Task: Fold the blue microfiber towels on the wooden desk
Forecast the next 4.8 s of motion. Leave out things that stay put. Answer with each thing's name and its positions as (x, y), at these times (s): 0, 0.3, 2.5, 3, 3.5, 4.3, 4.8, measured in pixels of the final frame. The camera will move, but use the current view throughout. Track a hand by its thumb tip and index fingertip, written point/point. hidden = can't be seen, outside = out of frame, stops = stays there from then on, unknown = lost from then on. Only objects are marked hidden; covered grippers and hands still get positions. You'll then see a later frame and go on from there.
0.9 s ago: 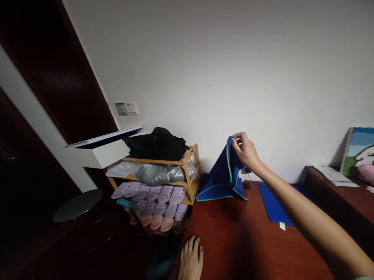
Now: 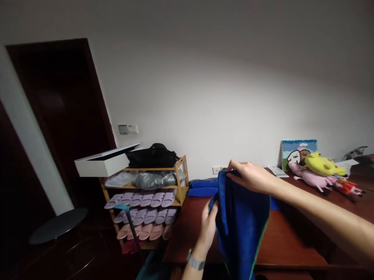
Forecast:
blue microfiber towel with green trim: (241, 226) (243, 233) hidden hidden (242, 276) (226, 206) (227, 229)
left hand: (215, 204)/(214, 198) (210, 189)/(211, 185) unknown
right hand: (230, 174)/(228, 171) (242, 187)/(235, 175) unknown

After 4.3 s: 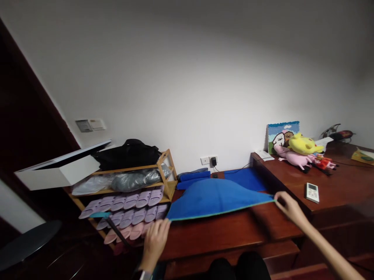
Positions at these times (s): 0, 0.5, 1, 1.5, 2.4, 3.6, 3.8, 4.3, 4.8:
blue microfiber towel with green trim: (215, 198) (218, 217) (219, 221) stops
left hand: (166, 224)/(170, 220) (169, 257)/(177, 250) (165, 264)/(172, 259) (168, 245)/(171, 244) (182, 213)/(182, 210) (192, 199)/(190, 194) stops
right hand: (275, 199)/(275, 199) (269, 232)/(268, 233) (273, 240)/(272, 241) (267, 217)/(265, 219) (245, 185)/(243, 185) (218, 196)/(218, 190) (235, 191)/(235, 186) (229, 191)/(228, 184) (237, 191)/(238, 185)

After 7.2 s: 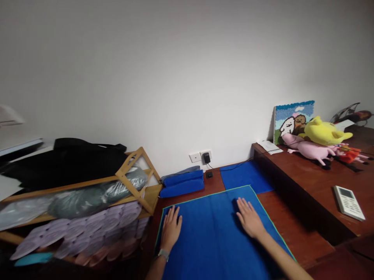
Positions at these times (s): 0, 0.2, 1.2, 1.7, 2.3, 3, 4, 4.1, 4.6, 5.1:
left hand: (180, 216)/(180, 207) (187, 242)/(188, 228) (188, 248)/(188, 232) (186, 253)/(188, 237) (185, 279)/(186, 256) (167, 260)/(166, 244) (161, 257)/(161, 242) stops
right hand: (236, 213)/(236, 200) (213, 232)/(212, 216) (224, 256)/(223, 235) (264, 248)/(261, 229) (245, 263)/(243, 241) (275, 221)/(272, 211) stops

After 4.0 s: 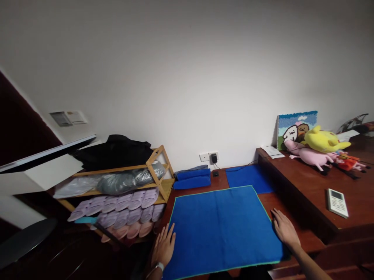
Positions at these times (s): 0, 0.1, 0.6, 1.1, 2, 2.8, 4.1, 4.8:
left hand: (173, 234)/(173, 224) (174, 234)/(173, 223) (174, 234)/(172, 224) (174, 234)/(172, 224) (174, 234)/(173, 224) (183, 215)/(183, 209) (195, 200)/(195, 193) (195, 199)/(195, 193)
right hand: (274, 220)/(271, 211) (274, 220)/(272, 211) (274, 220)/(272, 212) (274, 220)/(272, 211) (274, 220)/(272, 211) (233, 206)/(232, 197) (216, 199)/(216, 191) (223, 198)/(224, 189)

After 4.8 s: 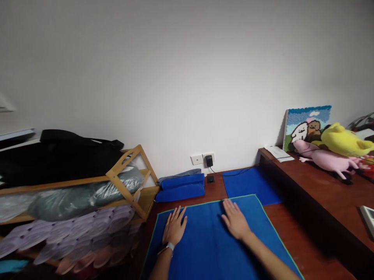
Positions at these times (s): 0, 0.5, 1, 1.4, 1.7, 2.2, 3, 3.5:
left hand: (184, 217)/(185, 207) (184, 217)/(185, 207) (184, 216)/(186, 207) (184, 217)/(185, 207) (184, 217)/(186, 207) (184, 216)/(185, 207) (176, 223)/(177, 215) (168, 272)/(168, 251)
right hand: (222, 215)/(222, 202) (237, 210)/(237, 199) (223, 217)/(223, 204) (215, 217)/(215, 204) (250, 202)/(251, 194) (207, 233)/(206, 217) (264, 225)/(265, 212) (216, 266)/(217, 242)

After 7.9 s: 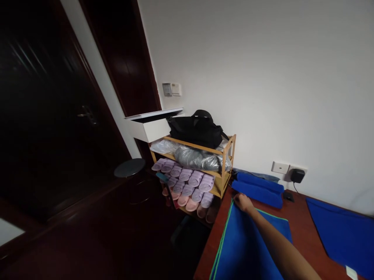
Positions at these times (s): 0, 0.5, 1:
blue microfiber towel with green trim: (251, 245) (250, 246) outside
right hand: (236, 201)/(233, 199) (234, 200)/(233, 200) (323, 217)/(311, 211)

